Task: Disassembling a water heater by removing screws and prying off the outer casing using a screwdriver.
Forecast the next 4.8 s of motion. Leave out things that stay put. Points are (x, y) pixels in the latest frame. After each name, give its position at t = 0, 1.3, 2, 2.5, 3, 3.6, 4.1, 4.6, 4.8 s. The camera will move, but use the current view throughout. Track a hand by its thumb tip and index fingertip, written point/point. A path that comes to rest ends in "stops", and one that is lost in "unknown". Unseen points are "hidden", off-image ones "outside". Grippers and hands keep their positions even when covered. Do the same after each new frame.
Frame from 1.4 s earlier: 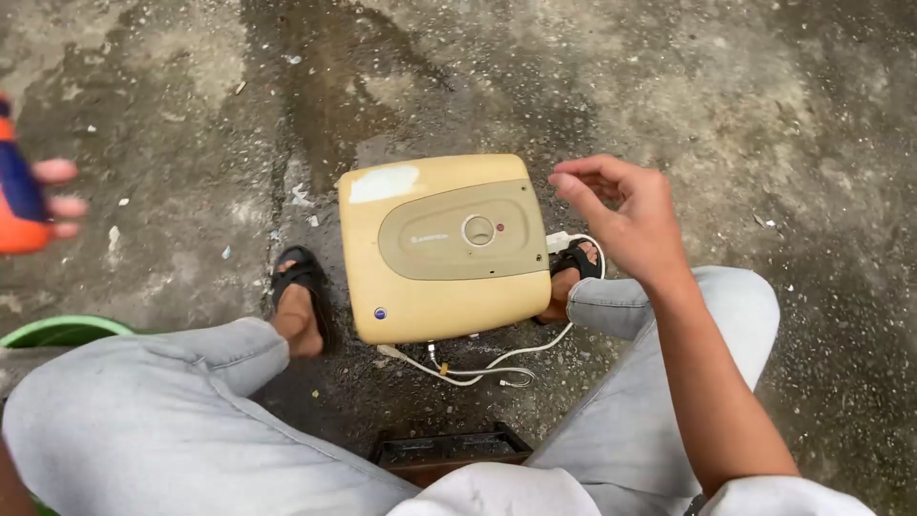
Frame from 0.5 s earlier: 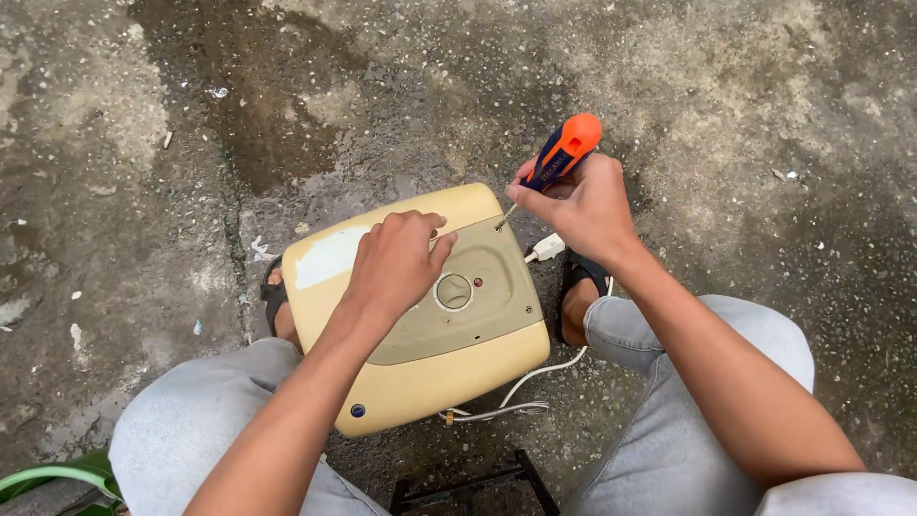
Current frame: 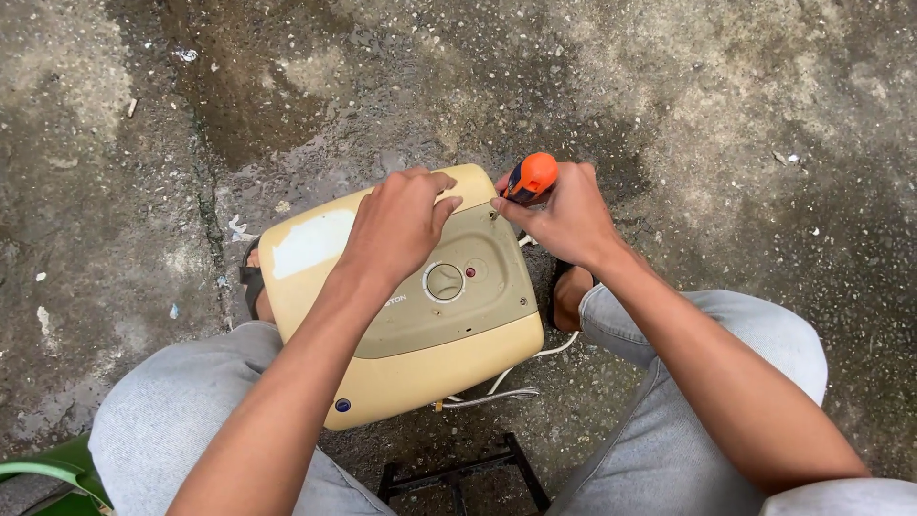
orange and blue screwdriver: (526, 183) (519, 176) (521, 182) (520, 180) (511, 183) (513, 170) (516, 160) stops
left hand: (446, 201)/(450, 190) (529, 182)/(540, 142) (535, 194)/(539, 157) (463, 225)/(448, 158) (507, 221)/(516, 170) (523, 182)/(518, 146) (527, 168)/(521, 146) (528, 166)/(520, 148) (528, 168)/(510, 158)
right hand: (505, 197)/(500, 183) (516, 198)/(534, 208) (497, 220)/(525, 207) (480, 190)/(499, 194) (479, 190)/(503, 201) (508, 207)/(486, 145) (516, 189)/(511, 151) (493, 197)/(528, 122) (511, 178)/(536, 147)

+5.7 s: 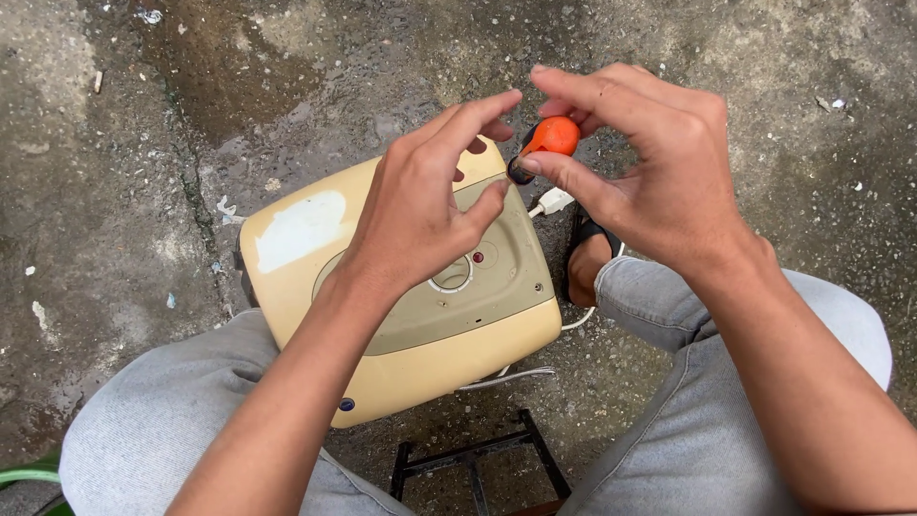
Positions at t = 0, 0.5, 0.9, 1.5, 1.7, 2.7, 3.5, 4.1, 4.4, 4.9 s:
left hand: (497, 186)/(518, 95) (535, 189)/(525, 148) (543, 185)/(534, 137) (544, 174)/(528, 132) (539, 178)/(532, 140) (552, 189)/(535, 128) (535, 187)/(531, 138) (535, 186)/(537, 115) (546, 188)/(537, 141) (505, 255)/(471, 139)
right hand: (518, 159)/(531, 79) (504, 162)/(566, 139) (534, 164)/(524, 96) (537, 167)/(514, 116) (501, 171)/(557, 123) (534, 151)/(525, 128) (537, 169)/(520, 111) (520, 164)/(556, 137) (537, 169)/(531, 135) (491, 159)/(521, 140)

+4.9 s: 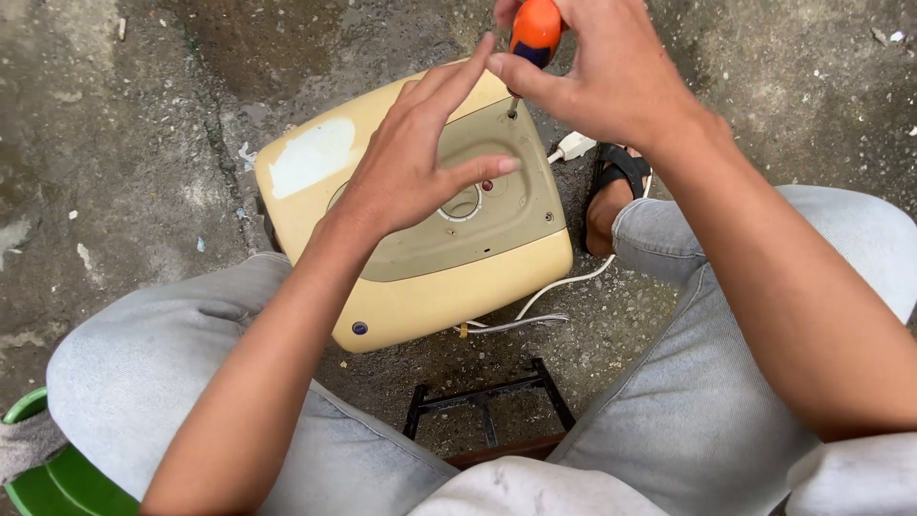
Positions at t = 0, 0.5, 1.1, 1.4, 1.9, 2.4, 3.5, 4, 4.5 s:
orange and blue screwdriver: (532, 46) (525, 59) (520, 69) (585, 156) (513, 325) (612, 158) (596, 255) (592, 274) (625, 245)
beige water heater with cord: (415, 205) (415, 205) (419, 213) (406, 200) (420, 163) (429, 168) (467, 182) (459, 194) (456, 195)
left hand: (515, 161)/(481, 34) (317, 348)/(357, 370) (309, 313)/(340, 331) (252, 224)/(269, 259) (368, 1)/(322, 2) (258, 136)/(253, 143) (344, 210)/(332, 207) (336, 227)/(325, 222) (336, 238)/(309, 212)

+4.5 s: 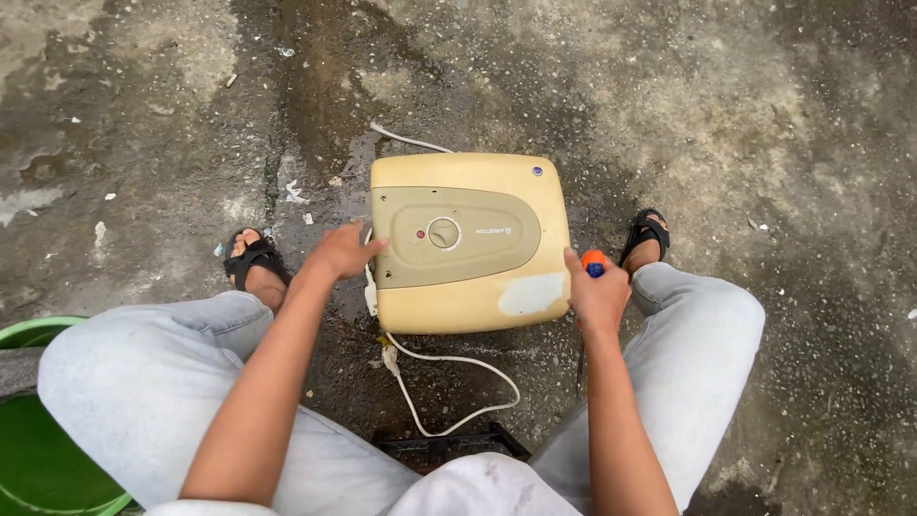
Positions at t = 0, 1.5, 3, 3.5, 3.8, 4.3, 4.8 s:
orange and blue screwdriver: (592, 280) (388, 253) (405, 259) (400, 253) stops
left hand: (386, 239)/(363, 222) (420, 291)/(444, 281) (391, 268)/(409, 261) (389, 262)/(411, 260) stops
right hand: (570, 255)/(582, 259) (370, 257)/(399, 242) (379, 263)/(385, 235) (384, 261)/(377, 238) (364, 271)/(391, 225) (361, 285)/(377, 229) (355, 295)/(368, 228)

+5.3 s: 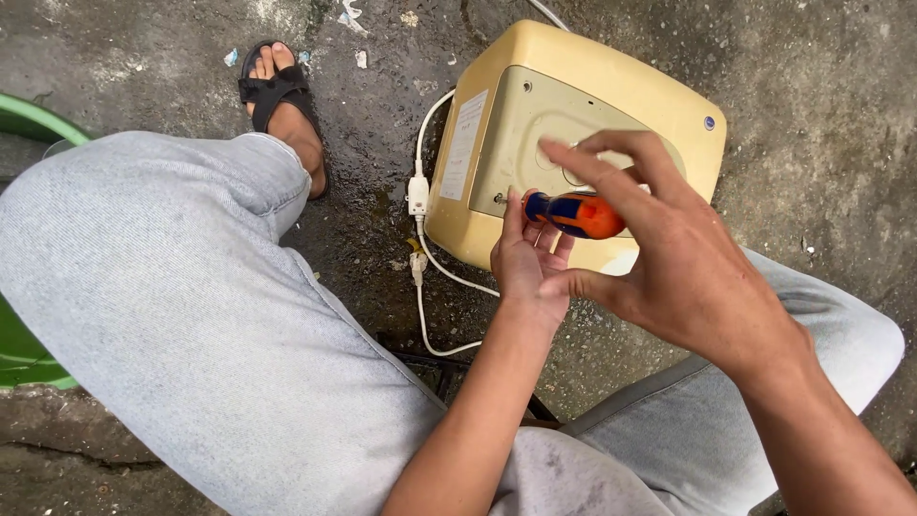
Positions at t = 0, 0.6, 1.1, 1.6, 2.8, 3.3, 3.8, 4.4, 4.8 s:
orange and blue screwdriver: (562, 212) (565, 226) (543, 253) (581, 226) (604, 202) (596, 220) (613, 199) (646, 85) (626, 75)
left hand: (511, 191)/(533, 198) (515, 190)/(531, 196) (505, 202)/(525, 211) (527, 213)/(549, 216) (516, 234)/(554, 234) (520, 215)/(544, 220) (538, 172)/(558, 171) (566, 85)/(589, 85) (552, 85)/(574, 87)
right hand: (556, 272)/(552, 162) (536, 278)/(583, 162) (559, 275)/(588, 159) (623, 260)/(624, 166) (639, 234)/(650, 193) (643, 237)/(655, 197) (657, 215)/(680, 179) (694, 84)/(723, 39) (662, 68)/(688, 14)

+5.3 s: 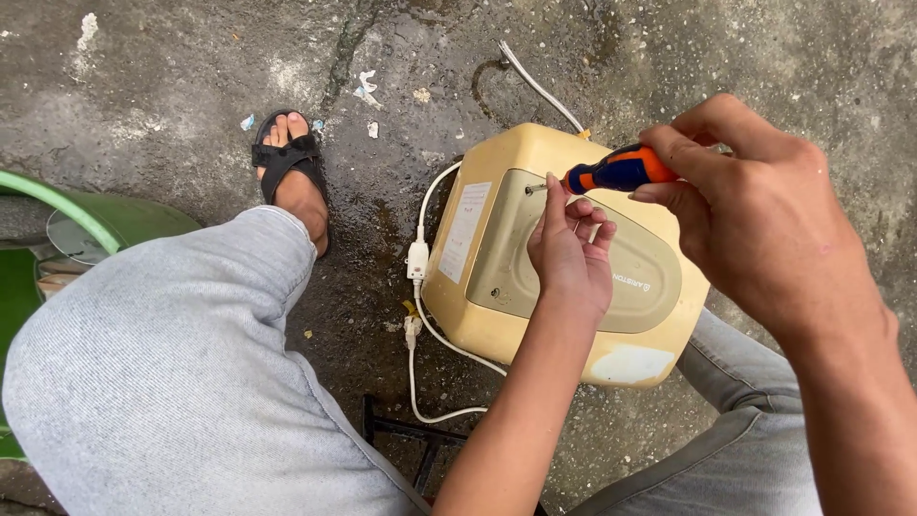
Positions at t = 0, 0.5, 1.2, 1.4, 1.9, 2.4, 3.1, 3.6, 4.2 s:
orange and blue screwdriver: (609, 172) (612, 171) (606, 164) (603, 161) (621, 175) (613, 184) (610, 193) (609, 180) (610, 150)
right hand: (650, 178)/(643, 139) (630, 221)/(628, 147) (642, 179)/(656, 149) (613, 218)/(617, 113) (645, 204)/(654, 140) (629, 220)/(639, 156) (603, 176)/(671, 151) (591, 217)/(659, 154) (608, 139)/(679, 88)

